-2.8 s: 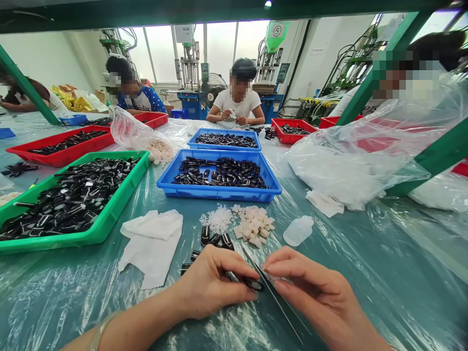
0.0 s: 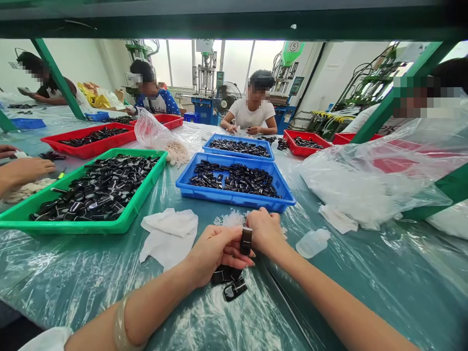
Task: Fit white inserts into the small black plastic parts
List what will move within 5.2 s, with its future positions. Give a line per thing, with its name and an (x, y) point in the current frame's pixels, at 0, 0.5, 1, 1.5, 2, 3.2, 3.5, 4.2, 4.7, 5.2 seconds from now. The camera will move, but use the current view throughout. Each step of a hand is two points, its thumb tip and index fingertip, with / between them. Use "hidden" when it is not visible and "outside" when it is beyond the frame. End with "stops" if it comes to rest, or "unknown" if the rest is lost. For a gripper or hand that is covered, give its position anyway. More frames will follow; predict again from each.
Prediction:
small black plastic part: (246, 241) (266, 271) (272, 287) (273, 287) (272, 284) (273, 279) (269, 281) (192, 188) hidden hidden
tiny clear plastic insert: hidden (274, 270) (280, 280) (279, 280) (276, 279) (278, 273) (275, 275) hidden hidden hidden
left hand: (246, 226)/(254, 247) (275, 280)/(272, 286) (280, 300)/(280, 305) (277, 300)/(277, 304) (277, 297)/(279, 304) (274, 291)/(268, 303) (268, 290)/(252, 299) (198, 187)/(199, 192) (126, 168)/(126, 166) (217, 205)/(215, 200)
right hand: (241, 223)/(245, 216) (275, 260)/(276, 271) (287, 283)/(283, 285) (284, 286)/(277, 281) (281, 284)/(275, 279) (283, 284)/(278, 273) (282, 283)/(271, 279) unknown

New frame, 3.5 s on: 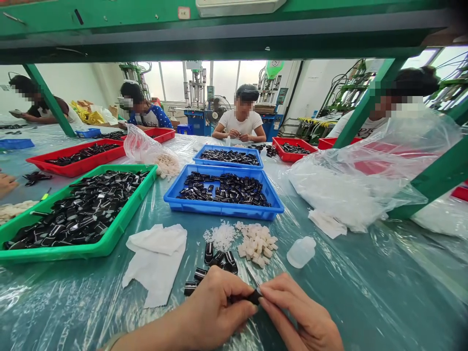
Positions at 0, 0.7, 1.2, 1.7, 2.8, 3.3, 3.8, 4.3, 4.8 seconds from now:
small black plastic part: (253, 297) (176, 202) hidden hidden hidden hidden hidden hidden hidden
small black plastic part: (222, 311) (222, 311) (222, 311) (222, 317) (237, 263) (248, 272) (244, 278) (253, 296) (258, 309)
metal tweezers: (252, 276) (252, 276) (252, 276) hidden (266, 300) (278, 305) (294, 270) (317, 263) (316, 275)
left hand: (253, 308)/(235, 320) (182, 202)/(183, 206) (109, 187)/(109, 184) (200, 219)/(199, 214) (249, 275)/(248, 276) (249, 270)/(255, 283) (245, 269)/(254, 275) (260, 291)/(265, 300) (264, 303)/(273, 314)

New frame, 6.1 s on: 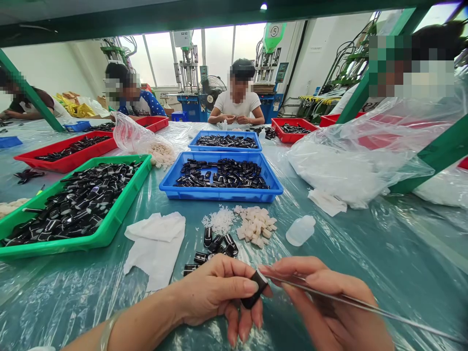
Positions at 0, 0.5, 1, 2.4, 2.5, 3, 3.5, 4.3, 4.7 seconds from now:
small black plastic part: (254, 289) (249, 280) (251, 288) (255, 298) (255, 298) (255, 298) (261, 302) (256, 295) (250, 288)
metal tweezers: (351, 303) (343, 248) (309, 242) (282, 252) (282, 252) (291, 246) (283, 275) (288, 297) (288, 297)
white rectangular insert: (262, 276) (269, 266) (257, 273) (261, 280) (261, 280) (261, 280) (266, 288) (264, 282) (272, 275)
left hand: (257, 279)/(269, 295) (253, 278)/(268, 285) (260, 282)/(270, 293) (265, 289)/(271, 300) (265, 289)/(272, 300) (266, 287)/(272, 301) (269, 316)/(279, 307) (266, 294)/(274, 296) (260, 287)/(270, 289)
right hand: (292, 285)/(307, 283) (301, 255)/(316, 246) (293, 247)/(287, 240) (271, 254)/(270, 254) (271, 254)/(270, 253) (284, 245)/(282, 239) (287, 281)/(289, 288) (270, 277)/(278, 300) (272, 266)/(280, 284)

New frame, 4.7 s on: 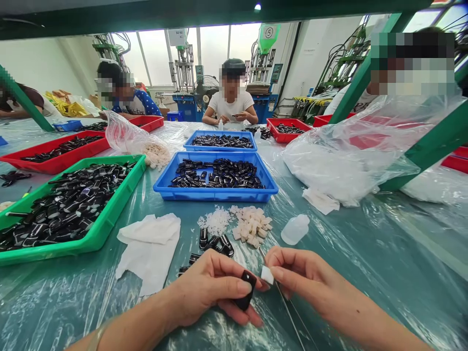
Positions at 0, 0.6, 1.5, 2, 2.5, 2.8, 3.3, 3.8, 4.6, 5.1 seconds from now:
small black plastic part: (245, 290) (256, 293) (252, 287) (254, 285) (246, 273) (249, 280) (255, 294) (257, 299) (257, 301) (258, 305)
translucent squeeze bottle: (295, 230) (295, 230) (295, 230) (295, 230) (296, 227) (286, 238) (273, 268) (275, 272) (276, 275) (277, 278)
white rectangular insert: (267, 275) (261, 284) hidden hidden hidden hidden hidden hidden hidden hidden
left hand: (255, 288)/(265, 290) (269, 306)/(270, 302) (267, 296)/(272, 295) (268, 297)/(273, 296) (257, 285)/(261, 278) (259, 294)/(264, 286) (268, 311)/(273, 310) (265, 315)/(275, 317) (264, 317)/(274, 319) (267, 322)/(276, 323)
right hand: (266, 267)/(275, 284) (263, 272)/(274, 291) (266, 289)/(254, 285) (267, 287)/(263, 287) (283, 228)/(289, 211) (285, 239)/(275, 221) (293, 255)/(263, 245) (284, 259)/(263, 252) (286, 260)/(263, 257) (284, 264)/(262, 258)

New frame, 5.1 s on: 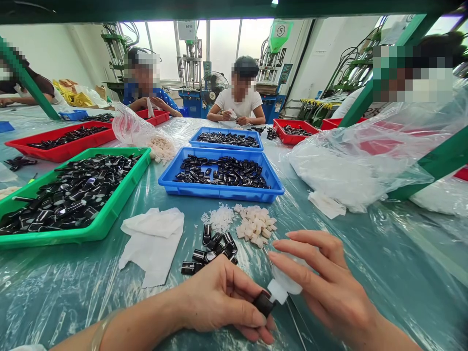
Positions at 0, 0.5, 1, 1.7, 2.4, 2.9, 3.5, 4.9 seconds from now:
left hand: (274, 322)/(282, 324) (275, 325)/(284, 330) (276, 324)/(284, 332) (276, 323)/(282, 331) (276, 325)/(282, 334) (276, 325)/(282, 331) stops
right hand: (292, 265)/(269, 258) (295, 271)/(272, 264) (300, 277)/(273, 268) (301, 280)/(272, 267) (295, 268)/(271, 258) stops

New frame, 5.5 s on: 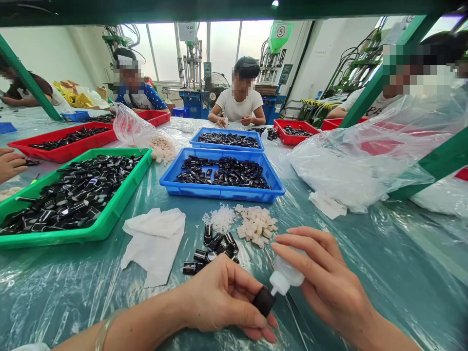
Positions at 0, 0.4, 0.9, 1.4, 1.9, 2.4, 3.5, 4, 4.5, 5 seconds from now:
small black plastic part: (264, 301) (229, 237) (214, 222) (229, 236) (236, 247) (240, 253) (260, 289) (256, 282) stops
translucent squeeze bottle: (288, 270) (298, 231) stops
small off-white insert: hidden hidden hidden hidden hidden hidden (264, 287) (260, 279) hidden hidden
left hand: (276, 326)/(283, 325) (245, 252)/(245, 241) (231, 232)/(228, 224) (240, 249)/(242, 238) (232, 253)/(249, 248) (239, 257)/(254, 253) (271, 306)/(280, 287) (268, 297)/(278, 288) (263, 297)/(271, 299) (264, 294)/(269, 295)
right hand: (299, 257)/(272, 250) (282, 235)/(285, 225) (280, 233)/(286, 222) (279, 249)/(268, 247) (271, 247)/(262, 248) (273, 247)/(265, 253) (285, 300)/(265, 296) (277, 288)/(255, 280) (268, 281)/(249, 280) (265, 283)/(248, 279)

